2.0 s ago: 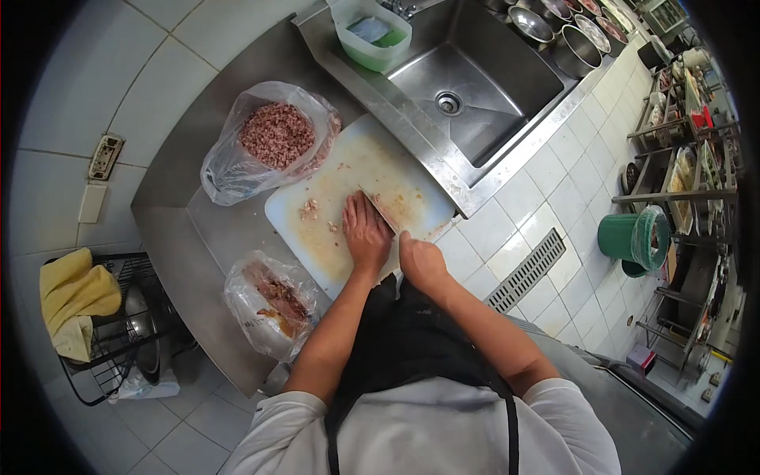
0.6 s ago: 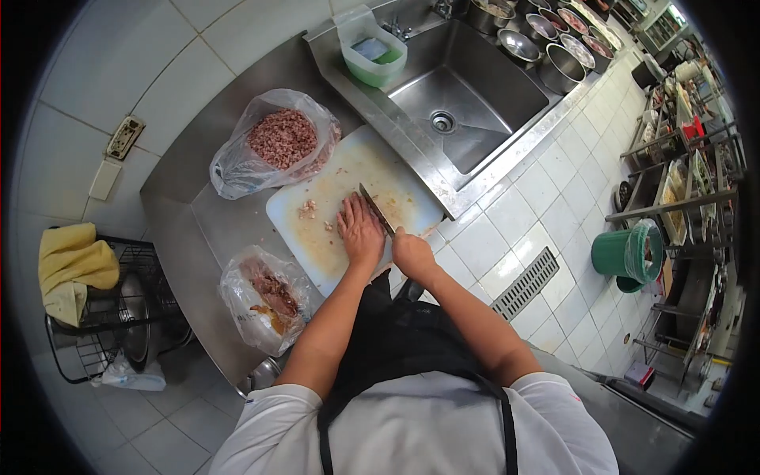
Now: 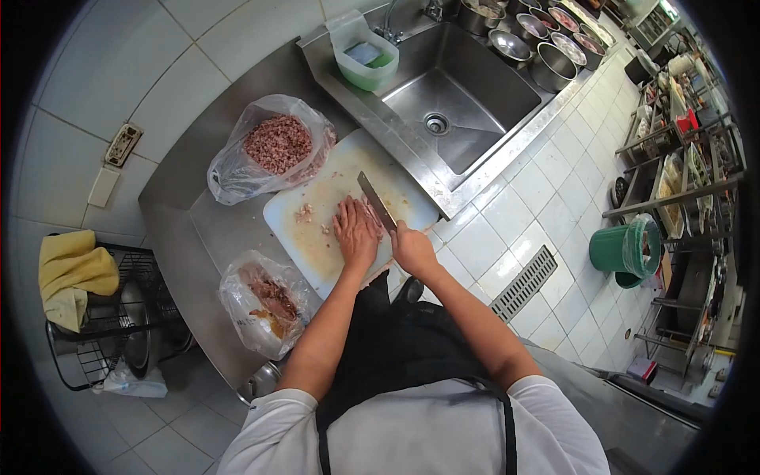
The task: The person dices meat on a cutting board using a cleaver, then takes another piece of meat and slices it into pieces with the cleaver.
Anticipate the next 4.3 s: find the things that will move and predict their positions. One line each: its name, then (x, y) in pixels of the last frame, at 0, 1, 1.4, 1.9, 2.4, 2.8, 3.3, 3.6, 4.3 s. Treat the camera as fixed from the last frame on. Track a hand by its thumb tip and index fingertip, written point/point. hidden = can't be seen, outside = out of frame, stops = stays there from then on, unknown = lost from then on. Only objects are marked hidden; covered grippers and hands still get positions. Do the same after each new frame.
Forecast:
steel cleaver: (378, 203) (390, 234) (388, 225) (374, 221) (380, 227) (371, 214) (381, 204) (373, 216) (367, 208)
right hand: (391, 233)/(400, 233) (412, 265)/(416, 263) (415, 258)/(420, 258) (396, 252)/(400, 254) (404, 258)/(408, 255) (391, 244)/(397, 245) (395, 235)/(405, 236) (396, 244)/(400, 243) (385, 241)/(389, 238)

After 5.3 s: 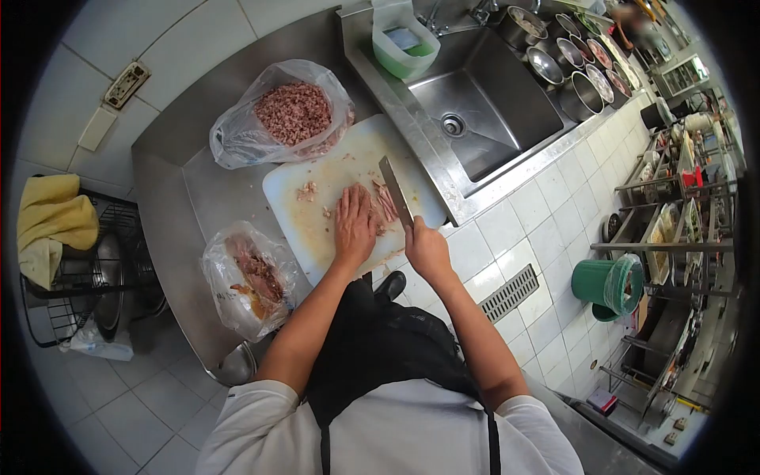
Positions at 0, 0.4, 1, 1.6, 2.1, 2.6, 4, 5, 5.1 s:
steel cleaver: (395, 192) (379, 207) (376, 203) (384, 218) (374, 208) (367, 197) (378, 205) (369, 198) (366, 192)
right hand: (408, 228)/(415, 230) (398, 243)/(402, 244) (396, 237)/(399, 236) (400, 250)/(406, 251) (396, 242)/(398, 238) (386, 233)/(388, 229) (394, 241)/(400, 241) (387, 236)/(391, 234) (381, 229)/(386, 227)

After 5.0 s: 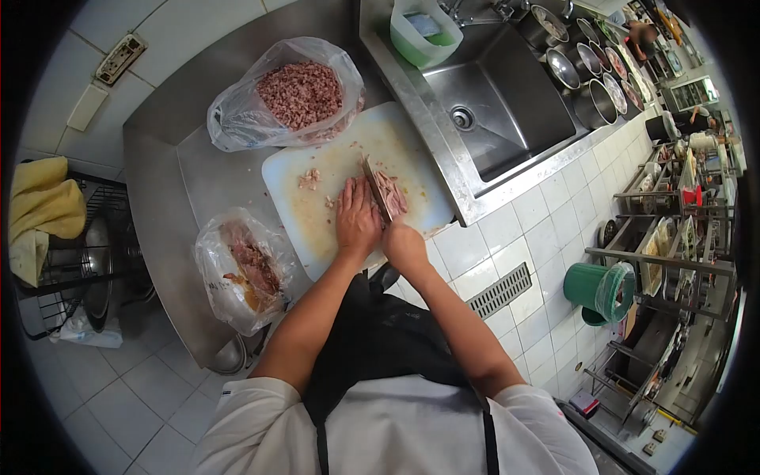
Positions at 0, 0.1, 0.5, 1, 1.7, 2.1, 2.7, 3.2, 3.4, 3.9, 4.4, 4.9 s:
steel cleaver: (376, 191) (373, 184) (393, 223) (394, 212) (373, 191) (372, 189) (391, 216) (377, 205) (377, 206) (378, 208) (388, 228) (379, 205)
right hand: (392, 232)/(397, 230) (387, 224)/(392, 222) (410, 258)/(416, 258) (409, 252)/(416, 251) (388, 227)/(393, 224) (387, 225)/(392, 223) (408, 256)/(414, 256) (394, 245)/(398, 244) unknown

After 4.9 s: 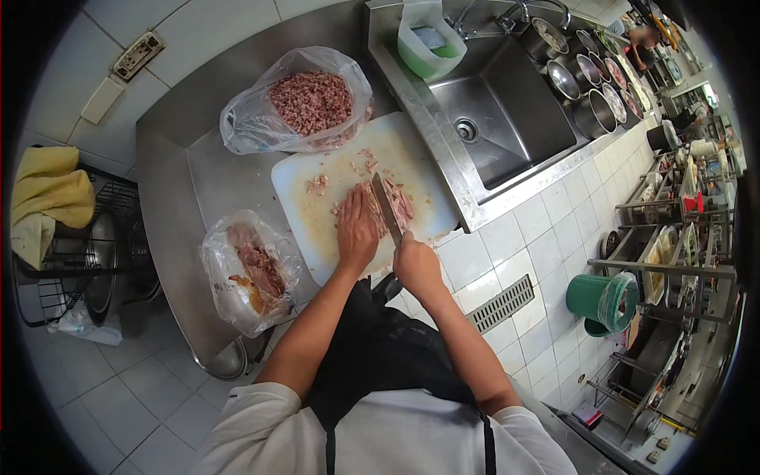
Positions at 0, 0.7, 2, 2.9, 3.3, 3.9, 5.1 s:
steel cleaver: (386, 209) (378, 206) (375, 207) (379, 215) (374, 208) (377, 207) (370, 197)
right hand: (402, 247)/(408, 247) (390, 242)/(395, 243) (389, 246)/(395, 244) (388, 256)/(390, 253) (388, 246)/(391, 243) (388, 239)/(395, 240) (382, 234)/(388, 232)

